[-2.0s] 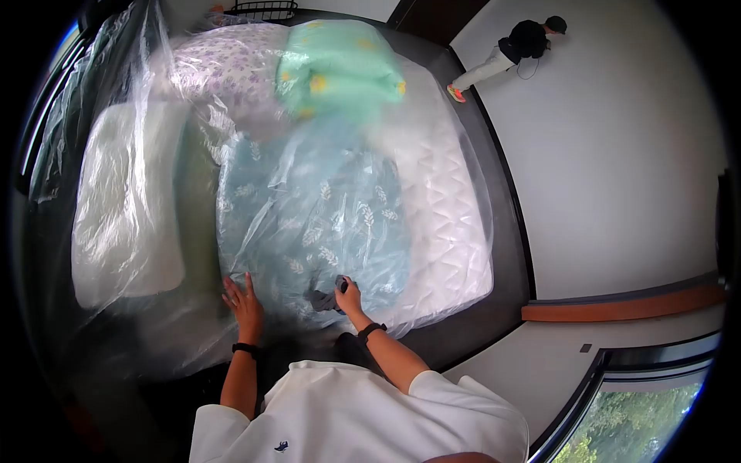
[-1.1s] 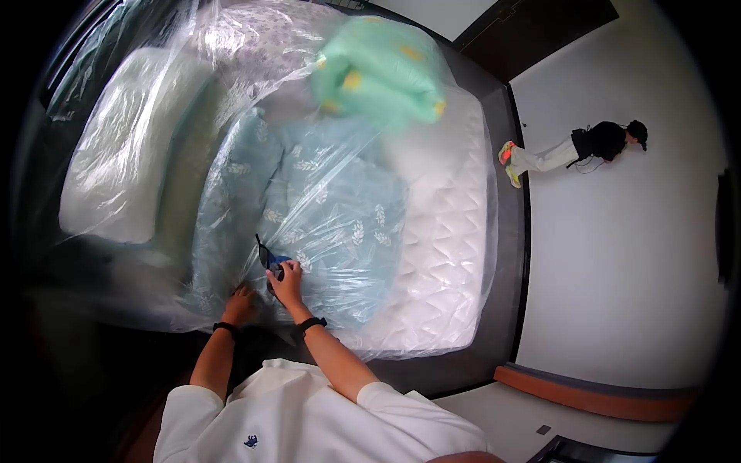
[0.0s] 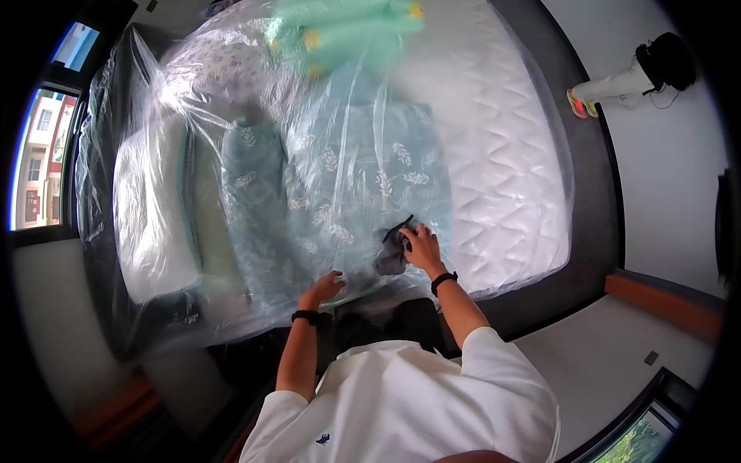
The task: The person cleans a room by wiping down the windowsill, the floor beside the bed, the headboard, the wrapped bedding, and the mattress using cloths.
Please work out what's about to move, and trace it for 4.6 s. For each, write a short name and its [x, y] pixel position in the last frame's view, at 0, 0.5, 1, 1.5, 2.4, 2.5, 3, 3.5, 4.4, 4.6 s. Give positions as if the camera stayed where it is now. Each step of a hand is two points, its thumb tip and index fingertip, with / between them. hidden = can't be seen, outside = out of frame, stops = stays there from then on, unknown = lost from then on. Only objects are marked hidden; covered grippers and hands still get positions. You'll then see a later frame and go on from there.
blue and gray cleaning cloth: [394, 250] [358, 180] [405, 145] [440, 295] [386, 174] [388, 150] [449, 172] [457, 230] [408, 236] [411, 232]
left hand: [346, 281]/[339, 270] [351, 237]/[353, 226] [364, 243]/[368, 228] [365, 230]/[363, 229] [379, 192]/[358, 168] [382, 192]/[363, 168] [391, 205]/[374, 173] [390, 204]/[371, 171] [302, 266]/[291, 251] [264, 272]/[247, 267]
right hand: [405, 248]/[404, 227] [365, 175]/[368, 165] [419, 138]/[421, 131] [450, 284]/[454, 280] [396, 188]/[392, 173] [397, 162]/[395, 146] [444, 178]/[450, 176] [460, 232]/[459, 230] [379, 240]/[404, 218] [387, 241]/[406, 218]

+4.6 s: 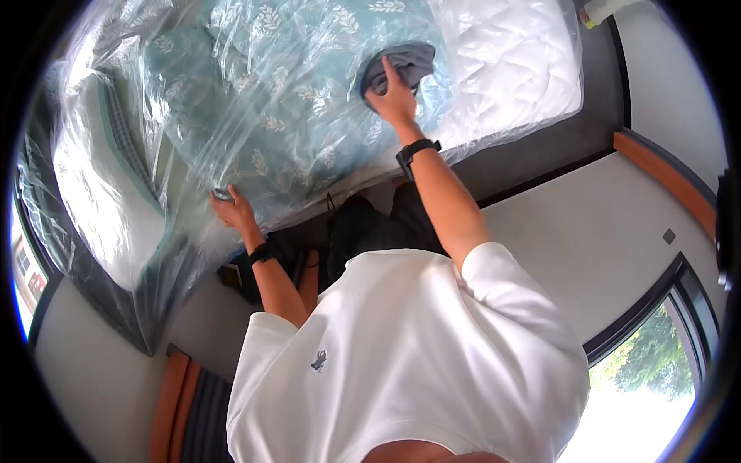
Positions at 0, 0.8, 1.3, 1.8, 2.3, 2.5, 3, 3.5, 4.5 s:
blue and gray cleaning cloth: [397, 69] [370, 144] [448, 124] [341, 164] [259, 223] [257, 211] [276, 213] [270, 217] [283, 187]
teal leaf-patterned quilt: [295, 93] [290, 85] [295, 75] [280, 111] [284, 107] [295, 110] [295, 83] [299, 81] [293, 56]
left hand: [231, 179]/[211, 183] [222, 175]/[215, 181] [224, 175]/[220, 179] [225, 186]/[232, 184] [232, 200]/[227, 191] [241, 196]/[237, 186] [245, 198]/[245, 181] [249, 201]/[245, 179] [237, 209]/[238, 189]
right hand: [368, 87]/[386, 54] [346, 153]/[365, 131] [441, 125]/[458, 123] [319, 151]/[338, 159] [252, 212]/[252, 212] [248, 210]/[255, 207] [271, 208]/[278, 200] [261, 221]/[273, 215] [267, 192]/[273, 174]

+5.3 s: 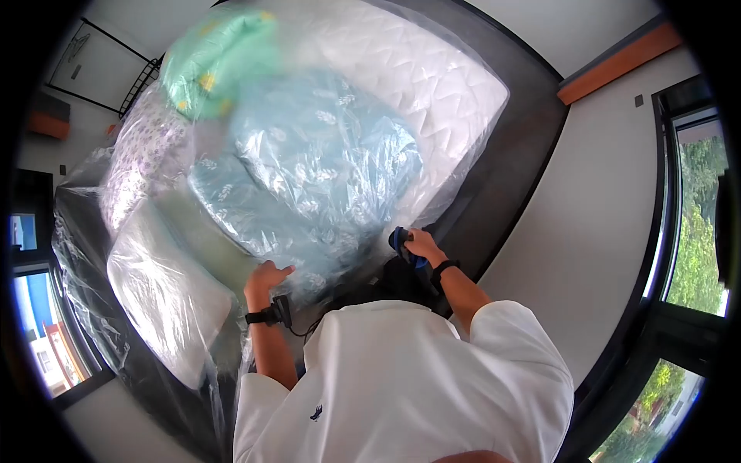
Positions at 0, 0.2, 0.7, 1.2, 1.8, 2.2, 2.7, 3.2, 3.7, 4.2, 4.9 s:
blue and gray cleaning cloth: [404, 245] [426, 237] [462, 208] [478, 157] [421, 97] [407, 98] [434, 61] [380, 83] [394, 46] [367, 91] [378, 71]
left hand: [294, 266]/[271, 270] [270, 253]/[249, 258] [455, 211]/[431, 176] [472, 160]/[466, 148] [423, 102]/[412, 94] [394, 115]/[380, 109] [385, 114]/[374, 120] [383, 125]/[374, 133] [387, 131]/[381, 143] [390, 136]/[383, 148] [387, 138]/[377, 144]
right hand: [405, 240]/[408, 233] [427, 229]/[430, 223] [466, 203]/[460, 198] [490, 150]/[485, 151] [506, 111]/[506, 110] [413, 104]/[405, 93] [442, 64]/[436, 57] [392, 100]/[380, 89] [395, 54]/[390, 49] [379, 92]/[373, 91] [389, 78]/[384, 77]

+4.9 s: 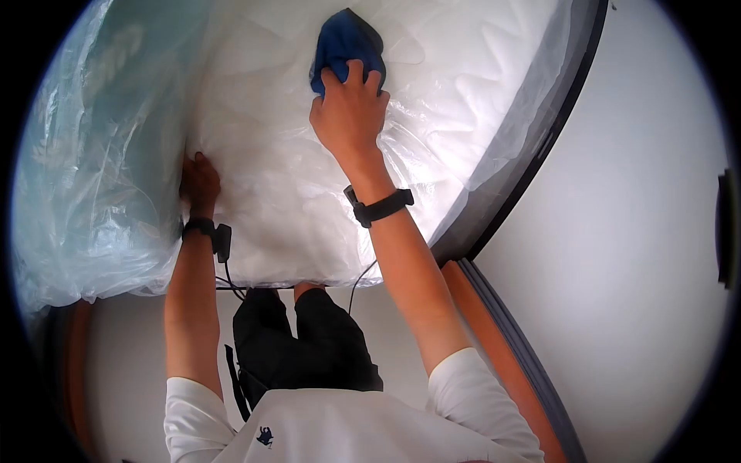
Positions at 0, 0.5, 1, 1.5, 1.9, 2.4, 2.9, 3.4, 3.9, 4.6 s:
blue and gray cleaning cloth: [347, 53] [391, 51] [447, 128] [337, 233] [401, 281] [403, 398] [381, 462] outside outside [383, 462]
left hand: [197, 151]/[176, 139] [205, 147]/[183, 139] [205, 144]/[187, 139] [220, 129]/[196, 107] [228, 172]/[240, 142] [377, 393]/[415, 380] [385, 451]/[392, 454] [375, 461]/outside outside [376, 459]/outside
right hand: [330, 94]/[330, 77] [368, 78]/[374, 62] [434, 134]/[443, 120] [323, 259]/[330, 241] [402, 276]/[410, 270] [397, 410]/[425, 401] outside outside outside [383, 458]/[384, 462]

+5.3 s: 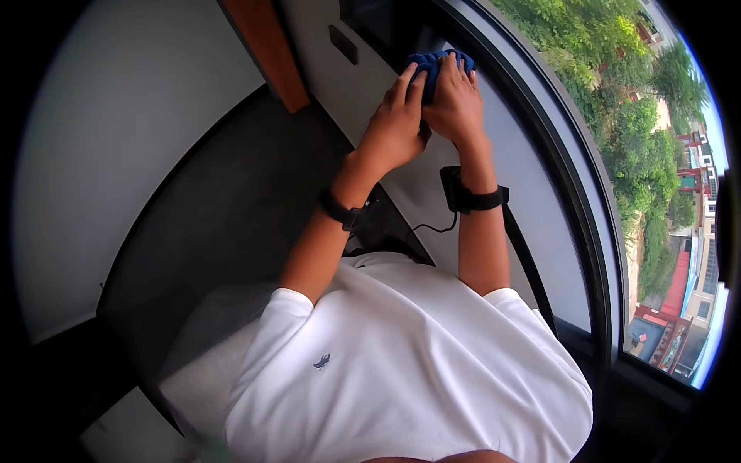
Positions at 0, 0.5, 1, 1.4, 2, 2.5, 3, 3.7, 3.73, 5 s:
blue and gray cleaning cloth: [439, 72] [493, 164] [483, 131] [406, 51] [448, 68] [406, 62] [388, 42] [385, 44] [385, 44] [412, 57]
left hand: [425, 121]/[424, 70] [478, 225]/[491, 166] [436, 175]/[466, 141] [377, 84]/[399, 56] [411, 99]/[438, 63] [363, 74]/[393, 69] [356, 40]/[379, 31] [357, 51]/[356, 56] [357, 51]/[358, 56] [375, 62]/[391, 67]
right hand: [423, 84]/[442, 60] [485, 177]/[512, 152] [476, 160]/[500, 106] [408, 74]/[415, 35] [447, 77]/[471, 56] [399, 72]/[422, 48] [392, 56]/[406, 36] [395, 40]/[419, 24] [393, 43]/[415, 29] [392, 59]/[408, 44]

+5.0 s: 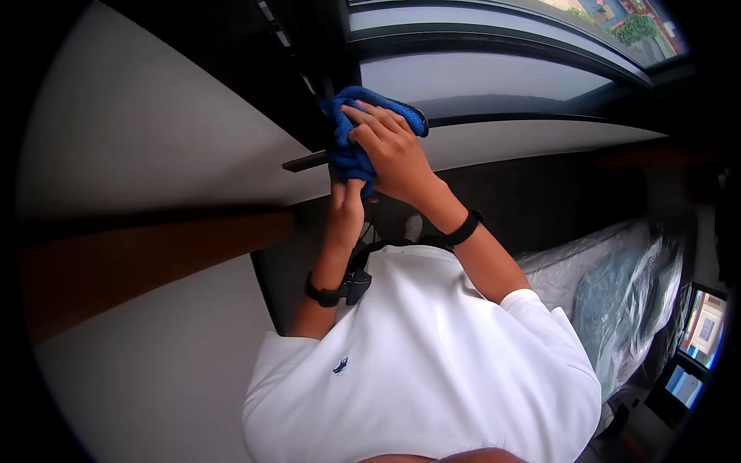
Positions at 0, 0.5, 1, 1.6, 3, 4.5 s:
blue and gray cleaning cloth: [365, 131] [451, 120] [363, 123] [540, 86] [484, 85] hidden
left hand: [357, 168]/[355, 150] [446, 158]/[448, 140] [401, 184]/[357, 148] [568, 119]/[549, 95] [499, 80]/[473, 62] unknown
right hand: [361, 151]/[362, 132] [431, 129]/[453, 101] [348, 134]/[347, 102] [535, 90]/[547, 65] [487, 159]/[501, 129] unknown

